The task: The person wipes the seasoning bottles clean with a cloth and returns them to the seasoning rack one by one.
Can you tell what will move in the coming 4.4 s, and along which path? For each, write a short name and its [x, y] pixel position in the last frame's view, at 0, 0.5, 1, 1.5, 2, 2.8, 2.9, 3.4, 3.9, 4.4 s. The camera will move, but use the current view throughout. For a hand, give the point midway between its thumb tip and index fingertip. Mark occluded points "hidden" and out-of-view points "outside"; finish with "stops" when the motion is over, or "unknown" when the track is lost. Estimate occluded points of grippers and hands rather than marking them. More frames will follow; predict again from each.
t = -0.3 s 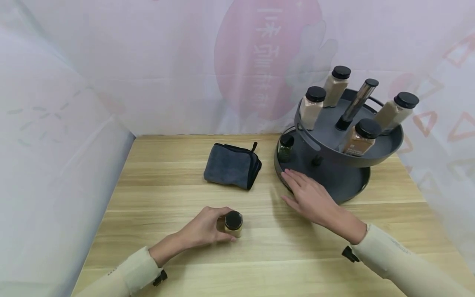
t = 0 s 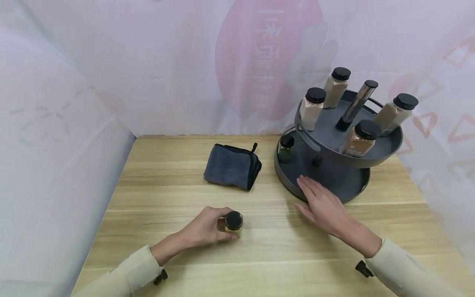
small yellow seasoning jar with black lid: [233, 224] [245, 202] [269, 169] [293, 164] [296, 164] [296, 171] stops
left hand: [232, 229] [242, 208] [268, 177] [289, 171] [292, 168] [289, 177] [289, 177] [288, 177] [290, 175] [285, 166]

